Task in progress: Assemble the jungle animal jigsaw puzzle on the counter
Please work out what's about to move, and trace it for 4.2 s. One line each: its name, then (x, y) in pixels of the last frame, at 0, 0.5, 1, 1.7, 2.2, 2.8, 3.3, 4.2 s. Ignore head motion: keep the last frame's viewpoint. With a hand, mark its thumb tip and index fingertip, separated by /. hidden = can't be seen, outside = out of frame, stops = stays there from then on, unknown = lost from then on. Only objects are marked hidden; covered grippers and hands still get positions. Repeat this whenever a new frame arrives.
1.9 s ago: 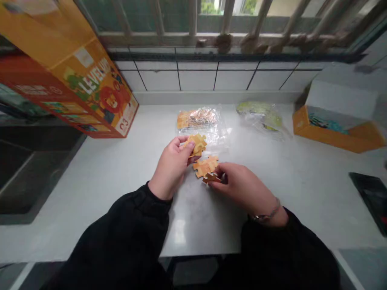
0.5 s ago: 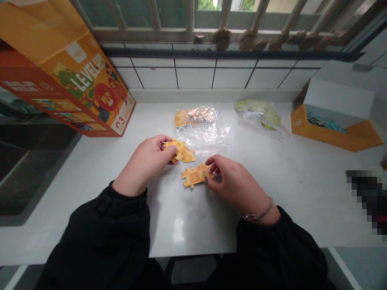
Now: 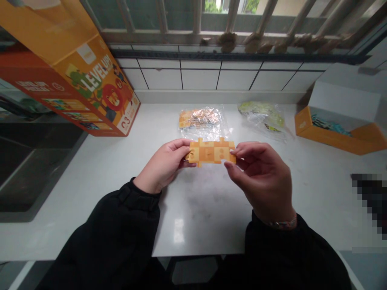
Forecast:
stack of orange puzzle pieces: (191, 155) (204, 154) (209, 155) (212, 159) (215, 159) (226, 166) (221, 169) (210, 190)
left hand: (196, 149)/(198, 145) (209, 151)/(205, 144) (214, 156)/(211, 150) (210, 150)/(215, 151) (211, 157)/(220, 151) (195, 159)/(190, 157) (204, 172)/(200, 169) (191, 151)/(191, 143)
right hand: (226, 165)/(237, 157) (220, 166)/(226, 166) (228, 160)/(230, 157) (221, 158)/(226, 150) (221, 157)/(225, 149) (219, 160)/(227, 169) (214, 165)/(219, 167) (201, 184)/(203, 177)

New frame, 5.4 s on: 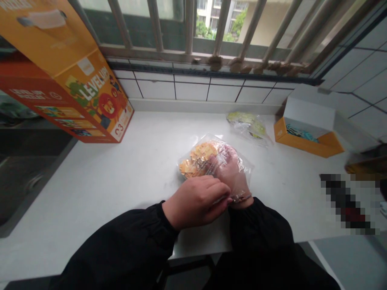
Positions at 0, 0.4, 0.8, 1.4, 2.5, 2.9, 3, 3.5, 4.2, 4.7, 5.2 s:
clear bag of orange puzzle pieces: (213, 163) (212, 161) (188, 142) (182, 119) stops
clear bag for green puzzle pieces: (249, 127) (249, 127) (249, 127) (249, 127) (249, 127) (249, 127) (245, 124) (240, 133) (214, 153) (205, 160) (201, 164)
pile of green-backed puzzle pieces: hidden hidden hidden hidden hidden hidden hidden hidden (208, 148) (205, 156) (201, 161)
left hand: (229, 200)/(227, 200) (220, 191)/(217, 192) (181, 154)/(178, 134) (196, 143)/(192, 126) unknown
right hand: (210, 157)/(213, 148) (211, 156)/(210, 155) (209, 163)/(207, 164) (210, 165)/(210, 167) (223, 156)/(224, 151) (232, 144)/(235, 137) (233, 140)/(236, 134) (213, 143)/(212, 148) (226, 147)/(230, 138) (234, 135)/(226, 148) (218, 145)/(219, 152)

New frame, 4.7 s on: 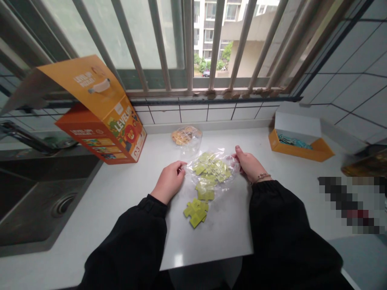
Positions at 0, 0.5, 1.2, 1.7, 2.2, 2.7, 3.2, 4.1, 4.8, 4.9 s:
clear bag for green puzzle pieces: (212, 171) (208, 173) (223, 160) (241, 151) (257, 147) (249, 132) (238, 138) stops
pile of green-backed puzzle pieces: (211, 168) (208, 172) (208, 175) (204, 172) (204, 172) (204, 172) (198, 174) (202, 172) stops
yellow, blue and gray puzzle piece: hidden hidden hidden hidden hidden hidden hidden (179, 167) (161, 165) (161, 165)
left hand: (183, 171)/(187, 166) (187, 173)/(189, 169) (188, 171)/(189, 168) (187, 170)/(190, 170) (189, 169)/(190, 171) (190, 170)/(190, 171) (199, 184)/(195, 167) (164, 170)/(172, 162) (190, 173)/(191, 166) (193, 174)/(197, 167)
right hand: (234, 148)/(229, 159) (221, 158)/(223, 163) (246, 145)/(244, 147) (272, 141)/(267, 143) (287, 144)/(285, 145) (260, 142)/(269, 141) (195, 179)/(192, 164) (210, 170)/(206, 169) (209, 169)/(207, 163) (211, 168)/(207, 161)

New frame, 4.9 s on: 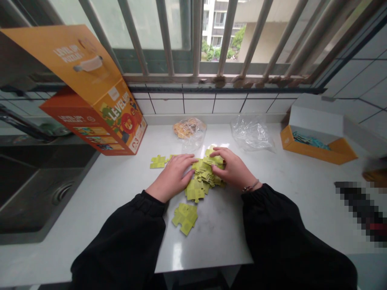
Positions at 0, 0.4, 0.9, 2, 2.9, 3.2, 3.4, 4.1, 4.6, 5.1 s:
yellow, blue and gray puzzle piece: (158, 162) (158, 162) (158, 162) (158, 162) (150, 162) (154, 161) (161, 162) (166, 161) (174, 168) (168, 162)
green and teal puzzle piece: hidden hidden (160, 160) (160, 160) (159, 158) (160, 159) (168, 162) (170, 160) (176, 168) hidden
yellow puzzle piece with red spot: hidden (187, 157) (170, 150) stops
teal and olive puzzle piece: hidden hidden (228, 150) (223, 158) stops
left hand: (194, 171)/(199, 163) (187, 168)/(189, 162) (191, 171)/(196, 164) (194, 173)/(195, 169) (158, 159)/(147, 159) (161, 165)/(152, 158) (168, 167)/(162, 158) (171, 162)/(159, 159) (169, 168)/(176, 167) (164, 166)/(169, 168)
right hand: (214, 166)/(211, 158) (214, 163)/(215, 155) (229, 154)/(226, 150) (221, 162)/(222, 158) (227, 157)/(227, 153) stops

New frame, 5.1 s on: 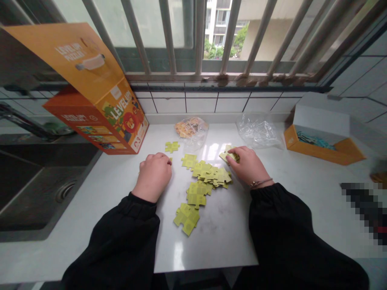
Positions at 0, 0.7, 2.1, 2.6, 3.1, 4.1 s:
yellow, blue and gray puzzle piece: (169, 161) (144, 174) stops
yellow puzzle piece with red spot: (172, 147) (172, 147) (174, 152) (166, 141) (164, 150) (162, 150)
yellow puzzle piece with green patch: (189, 161) (185, 166) (174, 160) stops
teal and red puzzle piece: hidden hidden (231, 151) (233, 150) (207, 158) (207, 158)
teal and olive puzzle piece: (228, 155) (228, 155) (234, 152) (237, 149) (223, 149) (216, 150)
left hand: (165, 165)/(170, 168) (187, 173)/(185, 158) (179, 155)/(174, 150) (164, 146)/(167, 141) (156, 145)/(158, 143) (204, 179)/(208, 170)
right hand: (228, 157)/(228, 154) (227, 157)/(227, 154) (231, 153)/(232, 152) (242, 144)/(241, 150) (223, 151)/(225, 144) (239, 159)/(241, 153)

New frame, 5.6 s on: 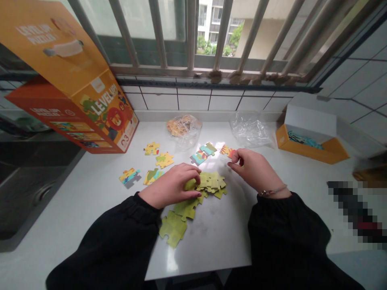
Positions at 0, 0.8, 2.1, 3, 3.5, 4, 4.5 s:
orange and gray puzzle piece: hidden (248, 165) (237, 179) hidden hidden hidden hidden
bunch of green and multicolored puzzle pieces: hidden hidden hidden hidden (207, 174) (216, 173) (219, 175)
left hand: (202, 196)/(199, 187) (201, 196)/(196, 189) (200, 196)/(199, 187) (195, 170)/(196, 174) (186, 157)/(182, 166) (190, 180)/(195, 166) (181, 163)/(179, 161)
right hand: (230, 166)/(234, 166) (244, 172)/(249, 161) (248, 166)/(251, 155) (208, 196)/(202, 176) (211, 179)/(210, 178) (221, 168)/(220, 168) (219, 172)/(220, 169)

